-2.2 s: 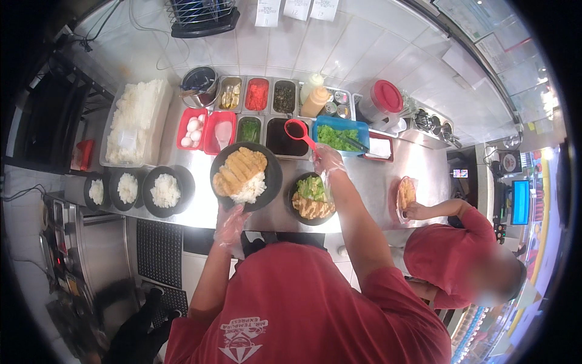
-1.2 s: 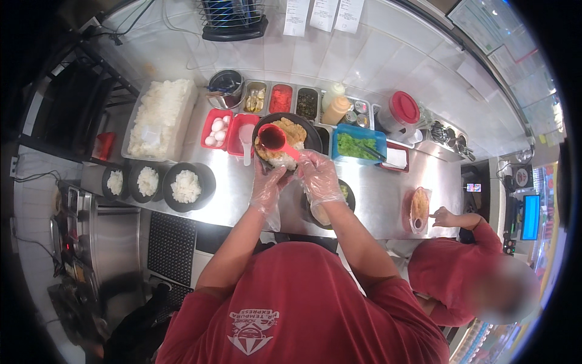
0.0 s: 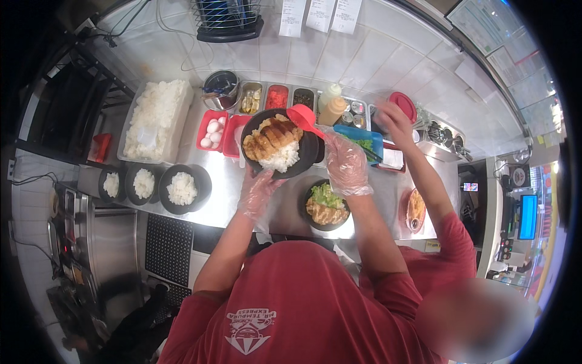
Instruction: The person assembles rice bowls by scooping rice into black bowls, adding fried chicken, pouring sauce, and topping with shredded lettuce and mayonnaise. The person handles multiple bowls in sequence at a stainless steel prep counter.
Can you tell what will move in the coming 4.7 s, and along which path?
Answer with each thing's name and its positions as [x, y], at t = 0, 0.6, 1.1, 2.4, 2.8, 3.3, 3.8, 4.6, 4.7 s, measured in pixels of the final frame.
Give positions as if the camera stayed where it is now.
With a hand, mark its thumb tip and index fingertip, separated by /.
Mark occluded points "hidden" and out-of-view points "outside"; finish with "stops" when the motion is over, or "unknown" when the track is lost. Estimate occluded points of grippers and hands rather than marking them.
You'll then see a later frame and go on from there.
black bowl of rice and fried chicken cutlet: [279, 144] [264, 151] [253, 157] [272, 151] [271, 151] [273, 155] [255, 205] [265, 211] [265, 211]
red measuring scoop: [305, 119] [321, 134] [311, 150] [278, 141] [293, 134] [291, 133] [311, 149] [306, 145] [306, 145]
left hand: [272, 171]/[259, 150] [255, 180]/[247, 162] [247, 186]/[237, 168] [259, 179]/[247, 160] [258, 180]/[248, 161] [259, 183]/[252, 165] [244, 226]/[246, 212] [235, 227]/[237, 227] [232, 221]/[234, 223]
right hand: [331, 147]/[326, 136] [336, 148]/[333, 145] [322, 155]/[322, 156] [308, 149]/[301, 146] [319, 145]/[315, 139] [320, 142]/[317, 138] [322, 149]/[324, 154] [372, 156]/[375, 153] [375, 156]/[376, 155]

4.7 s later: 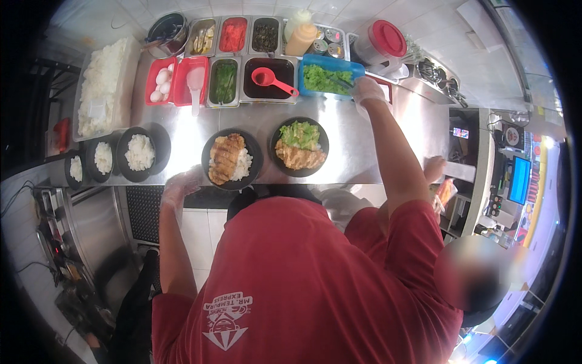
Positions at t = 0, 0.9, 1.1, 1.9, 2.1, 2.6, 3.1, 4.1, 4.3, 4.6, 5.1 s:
black bowl of rice and fried chicken cutlet: [232, 159] [232, 159] [232, 159] [232, 159] [232, 159] [236, 155] [255, 145] stops
black bowl of chicken with lettuce and mayonnaise: [299, 147] [299, 147] [300, 147] [328, 143] stops
black tongs: [341, 82] [335, 78] [342, 80] [349, 85] [349, 84] [359, 83] [360, 85] [267, 139] [274, 139] [281, 143] [273, 142]
bunch of shredded lettuce: hidden hidden hidden hidden hidden [338, 80] [339, 74] [256, 126] stops
left hand: [197, 178]/[199, 179] [252, 205]/[257, 193] [282, 187]/[277, 168] [236, 193]/[239, 190] [202, 169]/[212, 168] [219, 168]/[221, 161] [242, 184]/[242, 178] [192, 222]/[192, 220] [192, 225]/[193, 223] [189, 223]/[191, 221] [187, 219]/[188, 217]
right hand: [354, 88]/[355, 87] [340, 80]/[345, 80] [352, 82]/[354, 82] [358, 90]/[362, 89] [353, 91]/[357, 90] [361, 90]/[364, 94] [364, 88]/[365, 91] [281, 137]/[286, 133] [288, 139]/[294, 135] [298, 141]/[305, 138] [292, 138]/[301, 134]

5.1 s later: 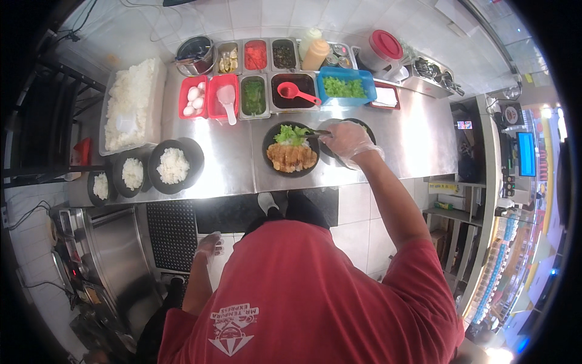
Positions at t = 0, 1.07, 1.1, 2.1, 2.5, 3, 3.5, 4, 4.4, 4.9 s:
black tongs: [315, 133] [306, 138] [306, 138] [349, 96] [362, 90] [366, 87] [313, 131] [310, 147] [317, 145] [322, 141]
small bunch of shredded lettuce: hidden hidden hidden hidden [351, 84] [356, 78] [299, 116] [297, 135] [301, 135] [303, 136]
right hand: [324, 137]/[330, 135] [313, 142]/[318, 138] [315, 141]/[319, 137] [356, 95]/[363, 96] [370, 93]/[373, 97] [376, 93]/[378, 96] [329, 138]/[330, 139] [320, 155]/[324, 158] [324, 153]/[329, 155] [333, 149]/[339, 155]

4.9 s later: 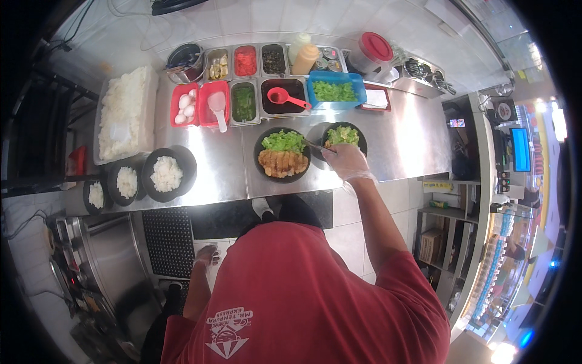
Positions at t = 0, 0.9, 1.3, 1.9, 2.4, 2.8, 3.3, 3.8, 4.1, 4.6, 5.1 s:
black tongs: [314, 146] [343, 112] [342, 104] [341, 94] stops
squeeze bottle of orange mayonnaise: [305, 59] [305, 59] [305, 59] [351, 34] [336, 141] [334, 158] [328, 153] [317, 145] [308, 145] [306, 147] [324, 57]
left hand: [215, 245]/[215, 244] [217, 241]/[218, 241] [221, 239]/[222, 238] [231, 261]/[231, 257] [215, 235]/[215, 233] [219, 257]/[219, 255] [219, 250]/[220, 249] [220, 254]/[221, 252] stops
right hand: [324, 153]/[330, 159] [343, 119]/[350, 124] [313, 70]/[333, 50] [348, 33]/[371, 23] [322, 144]/[320, 124] [322, 166]/[328, 157] [315, 160]/[319, 148] [307, 157]/[314, 143] [300, 157]/[307, 142] [291, 156]/[299, 144] [318, 62]/[327, 46]

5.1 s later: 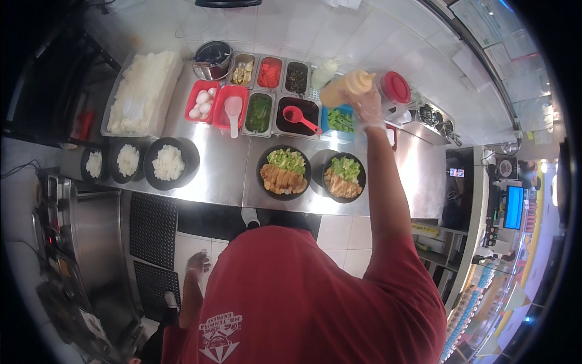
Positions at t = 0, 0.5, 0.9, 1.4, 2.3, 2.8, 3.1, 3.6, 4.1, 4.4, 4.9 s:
squeeze bottle of orange mayonnaise: [346, 89] [321, 83] [322, 85] [322, 85] [322, 85] [330, 79] [386, 85] [306, 205] [305, 200] [317, 204] [324, 213]
left hand: [204, 252]/[204, 251] [217, 260]/[216, 258] [222, 247]/[222, 246] [218, 252]/[217, 252] [233, 265]/[231, 262] [227, 258]/[224, 255] [220, 260]/[221, 256] [197, 250]/[198, 249] [192, 255]/[194, 253] [194, 249]/[196, 249] [194, 248]/[195, 247]
right hand: [339, 93]/[351, 79] [317, 86]/[327, 76] [362, 93]/[364, 86] [356, 99]/[357, 91] [323, 99]/[331, 81] [324, 79]/[340, 74] [371, 98]/[376, 73] [290, 206]/[299, 199] [289, 203]/[305, 197] [301, 204]/[317, 201] [311, 210]/[324, 205]

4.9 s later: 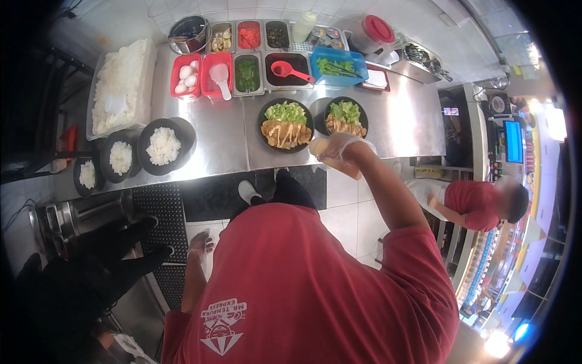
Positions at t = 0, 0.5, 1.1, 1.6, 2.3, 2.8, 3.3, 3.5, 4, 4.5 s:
squeeze bottle of orange mayonnaise: [335, 157] [342, 85] [307, 36] stops
metal-lidded seasoning shaker: [333, 32] [333, 32] [333, 32] [328, 37] [357, 76] [318, 125] [297, 123] [292, 119] [304, 97] [317, 108]
left hand: [207, 231]/[208, 231] [211, 228]/[211, 229] [236, 233]/[234, 234] [238, 231]/[235, 230] [223, 231]/[223, 228] [230, 266]/[230, 264] [224, 255]/[225, 253] [224, 259]/[225, 257] [222, 260]/[223, 258] [222, 246]/[222, 245]
right hand: [321, 157]/[332, 151] [332, 90]/[338, 70] [306, 41]/[312, 30] [329, 40]/[332, 35] [345, 87]/[352, 64] [319, 131]/[318, 106] [297, 134]/[297, 109] [293, 130]/[291, 103] [303, 110]/[306, 85] [316, 119]/[320, 96]

